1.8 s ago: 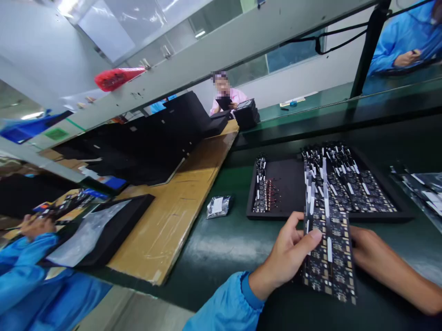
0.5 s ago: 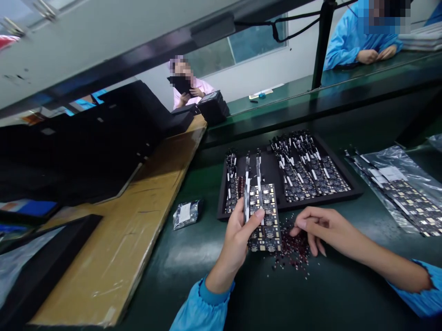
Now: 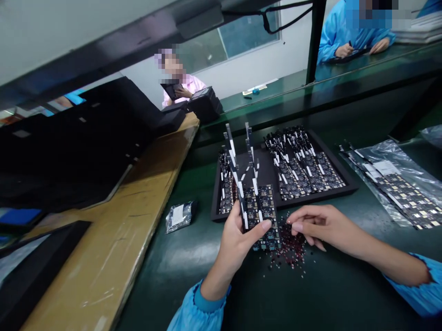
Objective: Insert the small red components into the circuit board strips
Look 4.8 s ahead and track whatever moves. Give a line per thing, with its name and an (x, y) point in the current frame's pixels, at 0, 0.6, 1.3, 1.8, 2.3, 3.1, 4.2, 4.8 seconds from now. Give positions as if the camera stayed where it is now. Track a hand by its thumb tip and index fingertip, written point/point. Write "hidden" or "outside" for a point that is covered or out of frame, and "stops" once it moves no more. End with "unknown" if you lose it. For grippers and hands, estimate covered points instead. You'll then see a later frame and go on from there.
circuit board panel with black flex strips: (260, 218) (272, 232) (274, 247) (273, 249) (273, 249) (273, 254) stops
left hand: (270, 224)/(257, 197) (274, 229)/(269, 209) (278, 232)/(276, 219) (281, 235)/(275, 229) (280, 237)/(277, 227) (279, 234)/(274, 230) (279, 234)/(270, 234) (277, 235)/(270, 234)
right hand: (293, 226)/(287, 226) (295, 223)/(297, 228) (298, 223)/(297, 225) (298, 224)/(298, 226) (299, 226)/(299, 228) (295, 233)/(294, 235) stops

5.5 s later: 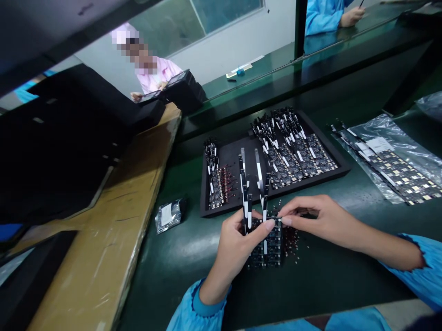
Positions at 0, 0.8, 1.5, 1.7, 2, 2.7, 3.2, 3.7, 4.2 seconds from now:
circuit board panel with black flex strips: (264, 239) (248, 235) (254, 238) (254, 236) (253, 237) (253, 236) (253, 236) (261, 242) (264, 243)
left hand: (271, 223)/(263, 226) (245, 208)/(238, 207) (253, 209)/(244, 208) (253, 208)/(244, 207) (253, 208)/(244, 207) (251, 208)/(244, 207) (253, 207)/(245, 208) (264, 215)/(257, 214) (268, 219)/(262, 218)
right hand: (282, 220)/(278, 220) (297, 196)/(292, 199) (290, 223)/(287, 225) (292, 220)/(282, 220) (291, 219)/(279, 216) (290, 221)/(287, 200) (288, 224)/(288, 222) (285, 218)/(284, 223) (282, 224)/(283, 231)

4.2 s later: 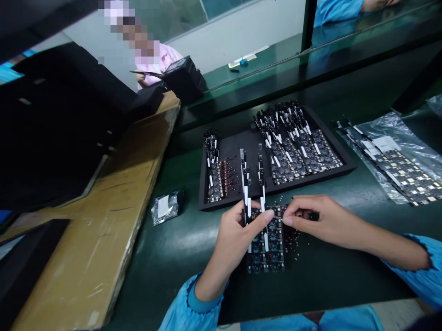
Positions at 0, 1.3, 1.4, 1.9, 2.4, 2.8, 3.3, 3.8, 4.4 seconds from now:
circuit board panel with black flex strips: (265, 239) (264, 241) (265, 241) (274, 226) (268, 236) (267, 235) (249, 222) stops
small red component: (282, 219) (280, 218) (281, 219) (285, 207) (285, 219) (282, 217) hidden hidden hidden
left hand: (270, 214)/(263, 213) (269, 212)/(261, 212) (268, 212)/(261, 210) (274, 219)/(266, 197) (276, 222)/(266, 211) (273, 220)/(262, 208) (250, 204)/(239, 187) (250, 202)/(239, 186) (248, 200)/(237, 186)
right hand: (285, 220)/(285, 227) (284, 224)/(282, 226) (283, 225)/(282, 226) (286, 210)/(285, 214) (290, 225)/(286, 223) (285, 217)/(284, 222) (286, 211)/(285, 209) (286, 210)/(284, 211) (289, 203)/(286, 202)

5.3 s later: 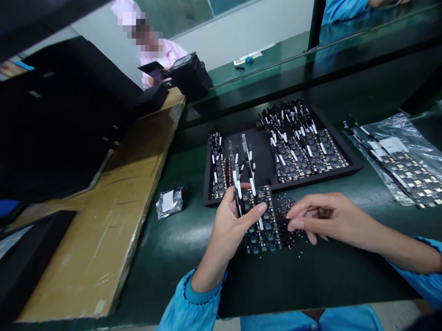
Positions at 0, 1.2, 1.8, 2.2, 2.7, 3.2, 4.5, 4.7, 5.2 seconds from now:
circuit board panel with black flex strips: (259, 220) (267, 228) (267, 230) (268, 225) (269, 227) (253, 218) stops
left hand: (264, 207)/(252, 187) (277, 218)/(262, 196) (277, 218)/(263, 195) (280, 219)/(268, 197) (279, 221)/(269, 202) (263, 210)/(249, 187) (258, 208)/(244, 183) stops
right hand: (294, 228)/(288, 222) (290, 227)/(291, 230) (288, 223)/(291, 229) (289, 222)/(289, 225) (289, 234)/(288, 228) (301, 207)/(295, 204) (305, 171)/(305, 176) (302, 169)/(304, 173) (313, 194)/(311, 198)

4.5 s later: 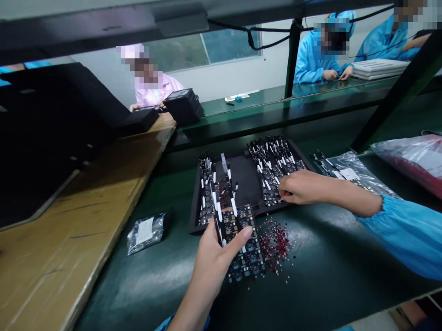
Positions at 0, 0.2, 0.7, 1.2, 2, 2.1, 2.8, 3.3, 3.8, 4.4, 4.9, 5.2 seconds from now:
circuit board panel with black flex strips: (240, 244) (240, 244) (240, 242) (240, 241) (240, 239) (240, 239) (245, 239) (252, 238) (255, 239) stops
left hand: (248, 231)/(234, 207) (248, 231)/(234, 207) (248, 231)/(235, 208) (247, 230)/(237, 211) (247, 226)/(234, 207) (248, 227)/(234, 207) (252, 229)/(241, 207) (256, 232)/(241, 202) (260, 234)/(250, 210) (263, 240)/(255, 216) (264, 237)/(255, 219) (268, 242)/(258, 219)
right hand: (287, 195)/(287, 199) (285, 193)/(286, 197) (294, 216)/(293, 219) (308, 239)/(298, 238) (274, 234)/(273, 236) (274, 231)/(272, 233) (281, 244)/(275, 241) (275, 249)/(274, 254) (277, 238)/(278, 248) (278, 244)/(281, 253) (278, 247)/(277, 250) (277, 245)/(277, 249)

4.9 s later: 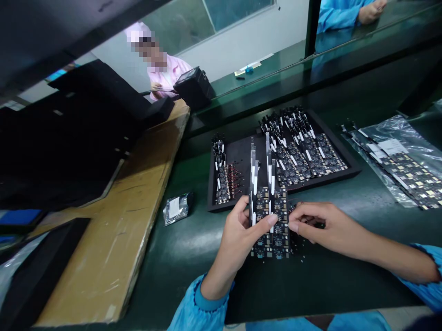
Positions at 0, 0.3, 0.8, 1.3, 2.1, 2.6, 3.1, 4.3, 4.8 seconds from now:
circuit board panel with black flex strips: (270, 222) (270, 221) (270, 220) (246, 205) (252, 205) (253, 208) (254, 211) (270, 212) (270, 213)
left hand: (276, 219)/(267, 201) (281, 224)/(271, 200) (282, 223)/(271, 201) (253, 206)/(240, 185) (254, 204)/(240, 187) unknown
right hand: (291, 229)/(290, 232) (290, 228)/(291, 231) (289, 230)/(292, 231) (304, 210)/(297, 210) (307, 229)/(295, 230) unknown

